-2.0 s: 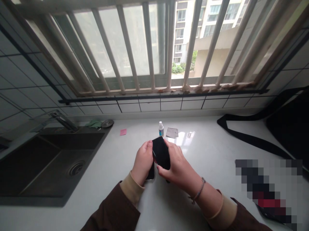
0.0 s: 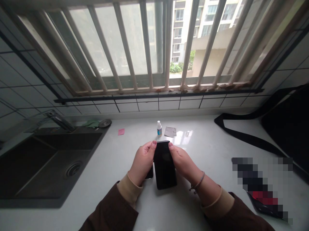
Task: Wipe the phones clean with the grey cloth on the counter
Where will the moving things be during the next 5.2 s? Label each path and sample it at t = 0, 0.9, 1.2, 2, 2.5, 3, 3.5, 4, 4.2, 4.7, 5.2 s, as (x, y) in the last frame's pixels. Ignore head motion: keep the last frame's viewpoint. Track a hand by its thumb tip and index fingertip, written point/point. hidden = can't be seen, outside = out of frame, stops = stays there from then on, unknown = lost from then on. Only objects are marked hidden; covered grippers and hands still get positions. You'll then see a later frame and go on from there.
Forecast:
large black smartphone: (165, 165) (160, 151) (157, 146) (167, 173) (171, 162) stops
small clear plastic piece: (187, 133) (187, 133) (187, 133) (187, 133) (187, 133) (187, 133) (187, 133) (187, 133) (187, 132) (185, 130) (164, 123)
left hand: (158, 143)/(159, 153) (143, 136)/(146, 140) (141, 135)/(143, 138) (160, 145)/(162, 151) (153, 148)/(148, 143) (153, 153)/(148, 148) stops
right hand: (169, 143)/(162, 153) (175, 139)/(177, 153) (172, 141)/(172, 153) (162, 151)/(165, 159) (172, 145)/(174, 153) (175, 145)/(177, 151) (176, 147)/(179, 151) (180, 141)/(181, 141) (184, 137)/(184, 132) (187, 132)/(186, 131) (167, 124)/(166, 123)

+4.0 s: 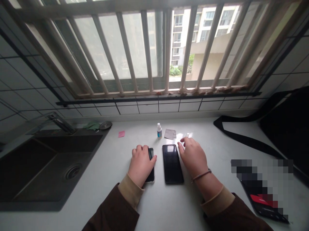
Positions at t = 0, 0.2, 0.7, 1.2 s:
small clear plastic piece: (188, 135) (187, 134) (185, 132) (165, 125)
right hand: (180, 143)/(181, 143) (183, 139)/(184, 135) (187, 134)/(186, 133) (166, 126)/(166, 126)

